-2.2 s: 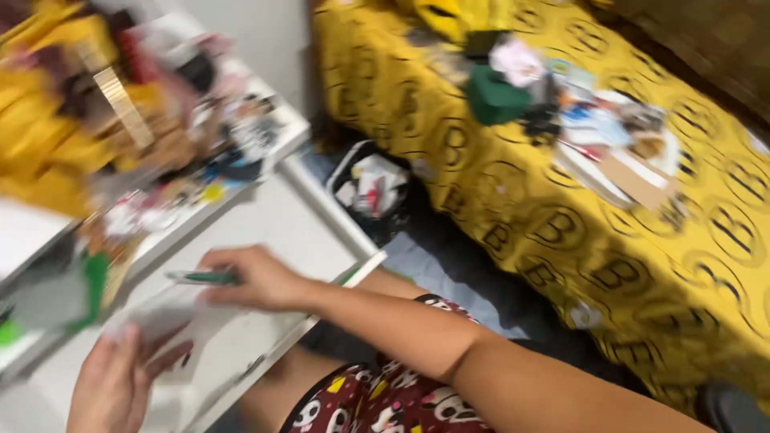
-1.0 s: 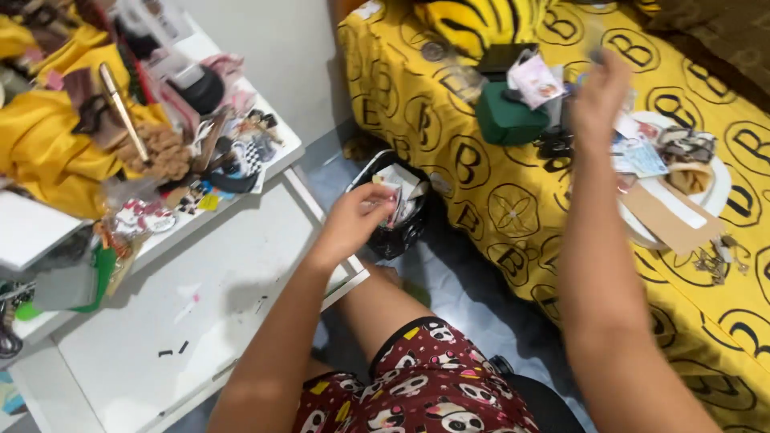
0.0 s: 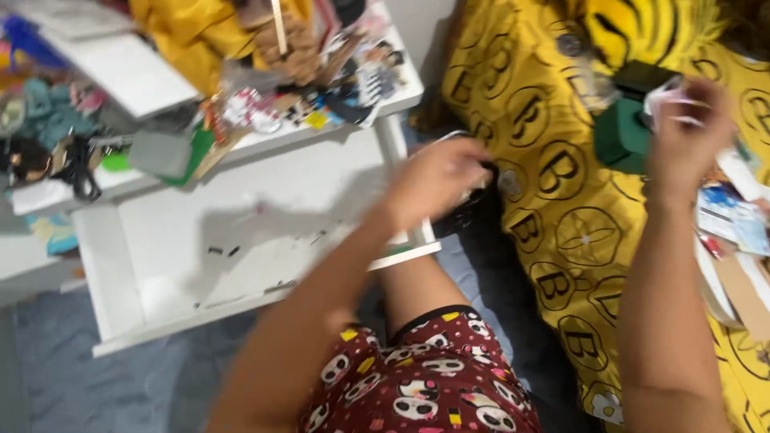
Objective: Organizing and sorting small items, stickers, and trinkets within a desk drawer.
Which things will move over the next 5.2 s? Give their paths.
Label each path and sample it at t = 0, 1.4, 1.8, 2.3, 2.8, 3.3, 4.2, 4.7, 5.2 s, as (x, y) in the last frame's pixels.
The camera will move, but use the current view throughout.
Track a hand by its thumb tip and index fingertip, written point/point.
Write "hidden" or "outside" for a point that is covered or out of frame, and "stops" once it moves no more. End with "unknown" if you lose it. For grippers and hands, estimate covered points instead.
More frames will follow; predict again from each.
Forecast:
flat green card holder: (395, 248) (345, 224) (280, 233) (333, 198) (419, 177) (688, 143) (743, 138) (743, 138) hidden
left hand: (479, 174)/(479, 157) (228, 226)/(230, 225) (249, 254)/(249, 245) (197, 327)/(171, 326) (198, 289)/(188, 288) (466, 178)/(463, 180) (646, 285)/(644, 288) (576, 253)/(574, 240) (481, 227)/(475, 205)
right hand: (650, 117)/(672, 98) (352, 218)/(347, 218) (310, 230)/(308, 222) (357, 196)/(354, 188) (443, 182)/(446, 173) (697, 147)/(713, 147) (680, 290)/(677, 285) outside (648, 204)/(641, 203)

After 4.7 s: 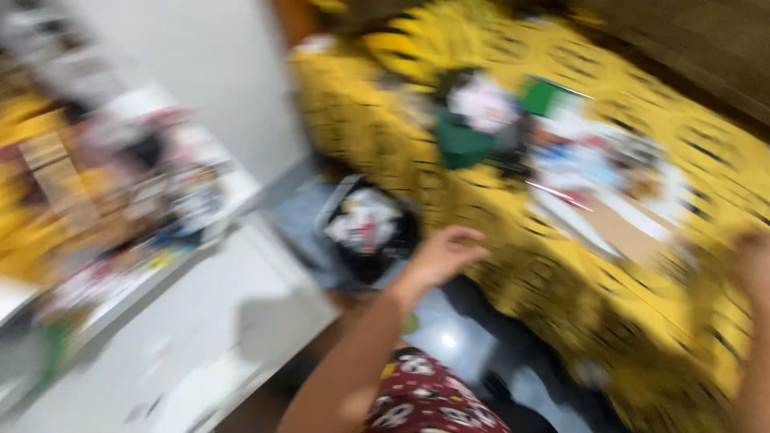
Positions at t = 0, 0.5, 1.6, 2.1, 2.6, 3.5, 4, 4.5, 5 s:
blue and yellow wet wipes pack: outside outside outside (47, 374) (0, 392) (78, 390) (59, 405) (50, 402) (84, 396)
left hand: (484, 253)/(482, 240) (354, 278)/(347, 257) outside (74, 412)/(58, 382) (48, 418)/(16, 403) (126, 426)/(114, 372) (92, 394)/(90, 379) (88, 399)/(61, 375) (122, 403)/(91, 376)
right hand: (722, 218)/(722, 217) (533, 183)/(529, 183) outside (48, 368)/(23, 358) (86, 369)/(80, 358) (87, 383)/(79, 376) (77, 393)/(71, 388) (91, 394)/(89, 386) (94, 402)/(99, 401)

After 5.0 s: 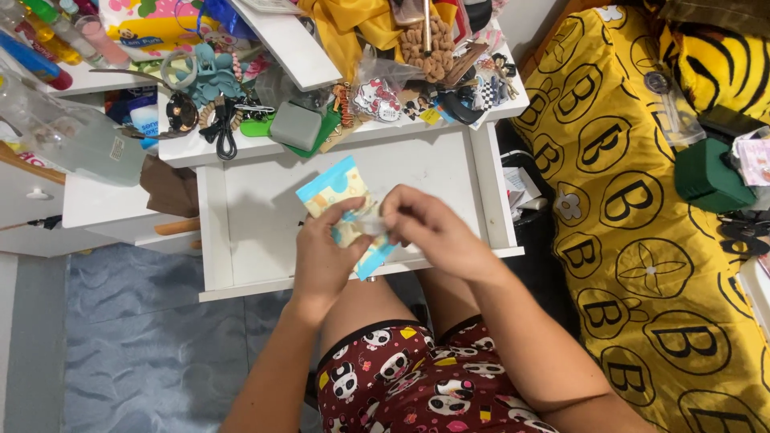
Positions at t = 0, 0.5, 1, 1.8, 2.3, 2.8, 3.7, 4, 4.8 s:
blue and yellow wet wipes pack: (348, 214) (279, 202) (124, 244) (181, 183) (164, 183) stops
white wet wipe: (372, 220) (468, 146) (391, 182) (390, 201) (349, 200) (340, 199) (432, 158) (403, 227) (457, 192)
left hand: (369, 238)/(361, 201) (314, 222)/(292, 189) (131, 248)/(112, 238) (173, 202)/(145, 191) (362, 294)/(352, 242) (385, 303)/(374, 255) (369, 285)/(390, 263) stops
right hand: (388, 224)/(389, 225) (531, 131)/(518, 136) (437, 150)/(425, 149) (409, 170)/(409, 173) (377, 204)/(363, 194) (369, 183)/(369, 179) (432, 168)/(433, 166) (403, 245)/(409, 235) (474, 217)/(464, 203)

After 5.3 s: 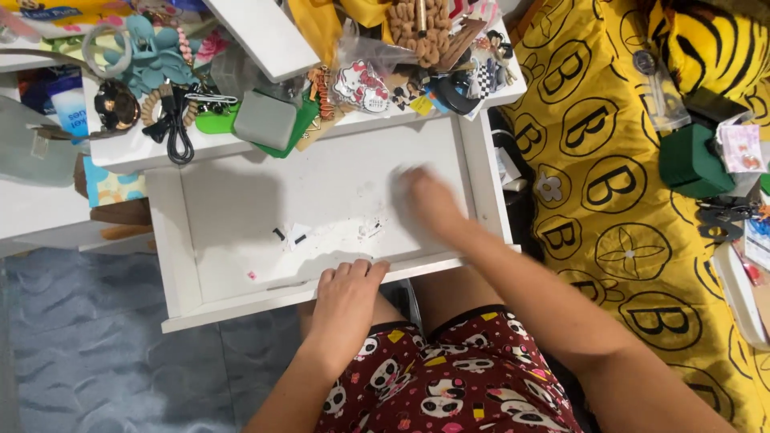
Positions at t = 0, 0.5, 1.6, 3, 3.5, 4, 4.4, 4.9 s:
white wet wipe: (409, 183) (394, 178) (442, 150) (208, 188) (218, 208) (229, 230) (331, 245) (287, 225)
left hand: (362, 291)/(382, 263) (365, 290)/(384, 263) (365, 290)/(383, 263) (177, 205)/(178, 185) (180, 206)/(186, 189) (178, 204)/(187, 190) stops
right hand: (409, 189)/(408, 184) (406, 188)/(397, 184) (442, 165)/(437, 154) (231, 190)/(222, 182) (247, 267)/(237, 265) (251, 232)/(229, 243) (349, 265)/(340, 268) (313, 239)/(291, 243)

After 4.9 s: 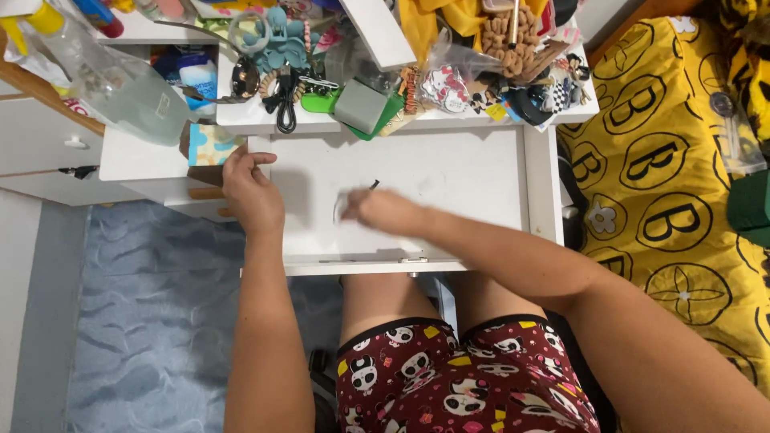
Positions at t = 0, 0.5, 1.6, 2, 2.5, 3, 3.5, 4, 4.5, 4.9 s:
white wet wipe: (345, 206) (439, 179) (419, 206) (432, 200) (417, 177) (475, 153) (383, 155) (331, 182) (406, 166) (389, 193)
right hand: (366, 223)/(346, 223) (443, 171)/(435, 171) (441, 212)/(434, 216) (447, 214)/(443, 213) (425, 182)/(417, 170) (484, 157)/(476, 147) (392, 173)/(381, 158) (343, 191)/(329, 186) (417, 183)/(409, 166) (411, 208)/(388, 188)

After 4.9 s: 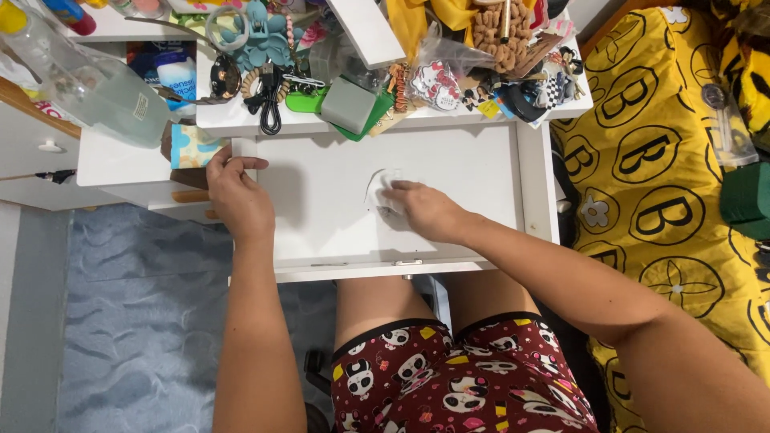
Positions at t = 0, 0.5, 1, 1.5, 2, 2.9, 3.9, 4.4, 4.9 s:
white wet wipe: (385, 190) (385, 189) (377, 204) (377, 213) (397, 186) (583, 178) (546, 186) (564, 179) hidden
left hand: (242, 173)/(262, 169) (241, 174)/(261, 169) (242, 178)/(262, 168) (239, 174)/(259, 169) (243, 167)/(262, 162) (630, 175)/(642, 168) (627, 175)/(632, 169) (617, 177)/(620, 171) (615, 174)/(613, 172)
right hand: (407, 205)/(383, 185) (403, 206)/(380, 194) (394, 229)/(371, 211) (387, 224)/(382, 216) (404, 197)/(403, 187) (581, 180)/(578, 180) (556, 183)/(554, 176) (564, 184)/(564, 175) (588, 177)/(590, 170)

